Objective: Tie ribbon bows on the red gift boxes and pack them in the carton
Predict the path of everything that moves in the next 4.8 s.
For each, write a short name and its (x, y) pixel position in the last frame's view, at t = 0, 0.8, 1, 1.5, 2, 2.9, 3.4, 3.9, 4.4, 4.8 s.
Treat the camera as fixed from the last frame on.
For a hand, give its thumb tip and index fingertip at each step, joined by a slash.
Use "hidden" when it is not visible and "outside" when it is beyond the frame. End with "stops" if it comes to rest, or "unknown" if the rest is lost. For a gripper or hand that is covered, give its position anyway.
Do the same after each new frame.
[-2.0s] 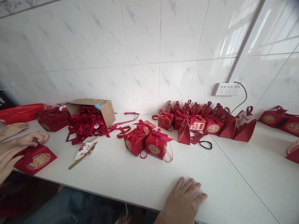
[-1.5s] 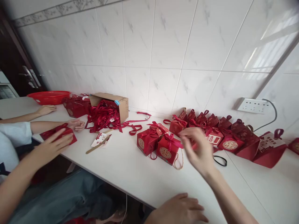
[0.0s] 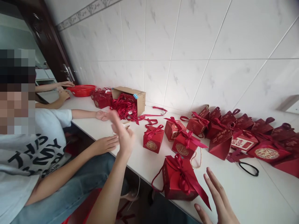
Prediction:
red gift box with cord handle: (179, 180) (179, 180) (204, 199) (228, 196) (199, 193) (212, 199) (210, 199) (205, 196) (210, 201) (213, 204)
red satin ribbon: (181, 169) (181, 169) (208, 190) (228, 184) (193, 174) (212, 183) (210, 188) (203, 184) (205, 186) (208, 189)
left hand: (133, 132)/(124, 118) (157, 159)/(164, 149) (185, 187)/(181, 164) (216, 189)/(200, 189) (181, 166)/(172, 173) (150, 145)/(144, 153) (152, 152)/(154, 154) (196, 181)/(196, 181) (199, 182)/(202, 187) (200, 182)/(204, 185)
right hand: (197, 201)/(201, 176) (200, 214)/(203, 192) (209, 212)/(218, 187) (261, 188)/(241, 192) (278, 179)/(274, 191) outside outside (207, 185)/(204, 185) (207, 185)/(208, 193) (210, 184)/(211, 191)

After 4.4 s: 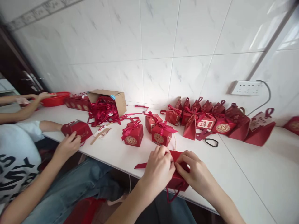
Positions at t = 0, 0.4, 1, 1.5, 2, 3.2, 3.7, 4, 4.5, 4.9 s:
red gift box with cord handle: (178, 172) (179, 174) (177, 169) (176, 170) (177, 170) (168, 167) stops
red satin ribbon: (174, 162) (176, 164) (176, 162) (174, 161) (176, 158) (162, 152) (161, 153) (163, 154) (166, 154) (168, 154)
left hand: (171, 161)/(173, 164) (170, 160)/(173, 161) (166, 157)/(168, 158) (166, 158)/(168, 159) (169, 159)/(170, 158) (151, 144)/(150, 148) (146, 141)/(145, 147) (148, 146)/(143, 150) (138, 148)/(137, 145) (139, 142)/(136, 142)
right hand: (176, 161)/(177, 167) (177, 160)/(179, 165) (183, 162)/(182, 166) (180, 161)/(180, 164) (183, 160)/(183, 162) (176, 163)/(176, 166) (177, 163)/(178, 165) (176, 163)/(184, 167) (193, 162)/(194, 163) (197, 140)/(201, 145)

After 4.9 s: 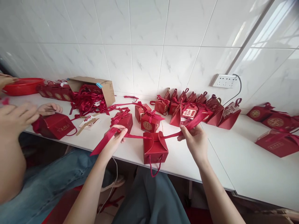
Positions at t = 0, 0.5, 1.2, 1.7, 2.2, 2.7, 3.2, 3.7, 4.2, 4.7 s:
left hand: (128, 129)/(125, 130) (132, 136)/(131, 141) (129, 139)/(129, 134) (147, 134)/(145, 138) (149, 138)/(144, 144) (147, 139)/(144, 141) (148, 134)/(143, 141) (150, 139)/(144, 143) (145, 134)/(138, 140) (139, 144)/(130, 149)
right hand: (180, 125)/(183, 129) (183, 128)/(187, 131) (182, 132)/(185, 133) (164, 136)/(169, 142) (165, 134)/(170, 141) (165, 134)/(170, 141) (166, 131)/(173, 140) (166, 132)/(173, 142) (170, 131)/(176, 141) (183, 131)/(189, 140)

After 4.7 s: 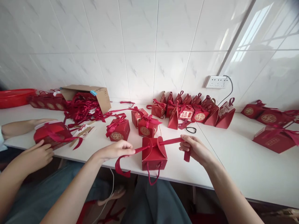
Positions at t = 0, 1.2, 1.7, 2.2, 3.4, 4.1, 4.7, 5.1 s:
red satin ribbon: (155, 144) (154, 145) (153, 144) (155, 143) (153, 113) (157, 114) (153, 140) (153, 140)
left hand: (137, 152)/(127, 158) (129, 157)/(124, 156) (123, 147)/(119, 154) (123, 125)/(118, 136) (156, 118)/(156, 117) (156, 110)/(152, 113) (147, 114)/(149, 109) (144, 113)/(144, 111)
right hand: (180, 135)/(188, 144) (185, 137)/(192, 147) (189, 136)/(195, 147) (196, 124)/(193, 129) (156, 112)/(157, 113) (158, 95)/(160, 102) (164, 147)/(164, 149) (183, 144)/(180, 148)

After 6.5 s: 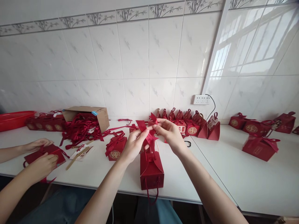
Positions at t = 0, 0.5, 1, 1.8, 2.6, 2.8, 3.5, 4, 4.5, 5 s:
red gift box with cord handle: (152, 171) (152, 171) (152, 171) (152, 171) (195, 163) (199, 159) (205, 152) (201, 155) stops
red satin ribbon: (149, 133) (148, 130) (148, 135) (158, 139) (193, 133) (196, 130) (198, 138) (198, 147) (197, 151) (198, 151)
left hand: (148, 130)/(154, 126) (146, 125)/(150, 126) (149, 122)/(154, 123) (166, 128)/(169, 135) (193, 124)/(197, 129) (193, 123)/(196, 128) (178, 128)/(179, 129) (168, 136)/(169, 136) (169, 144)/(167, 148) (186, 144)/(182, 152)
right hand: (153, 125)/(155, 121) (151, 124)/(154, 128) (154, 143)/(148, 143) (161, 143)/(161, 141) (200, 128)/(203, 127) (206, 127)/(211, 125) (230, 137)/(238, 137) (240, 146)/(249, 147) (240, 154)/(251, 153) (209, 145)/(210, 155)

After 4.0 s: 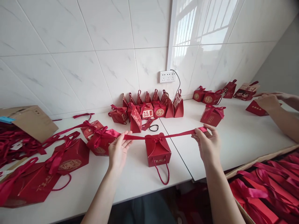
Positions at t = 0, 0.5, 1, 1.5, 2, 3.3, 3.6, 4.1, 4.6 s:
red satin ribbon: (157, 138) (158, 141) (158, 142) (158, 142) (158, 143) (157, 143) (156, 143) (156, 145) (155, 150)
left hand: (124, 134)/(127, 132) (128, 143)/(126, 147) (144, 139)/(143, 147) (148, 142)/(146, 148) (147, 143)/(140, 150) (145, 141)/(145, 151) (148, 144)/(145, 154) (146, 145)/(144, 152) (145, 148)/(151, 155)
right hand: (194, 128)/(202, 125) (195, 133)/(204, 129) (168, 133)/(170, 142) (167, 139)/(170, 146) (170, 140)/(173, 147) (172, 139)/(169, 144) (166, 137)/(169, 147) (169, 143)/(171, 148) (170, 148)/(170, 152)

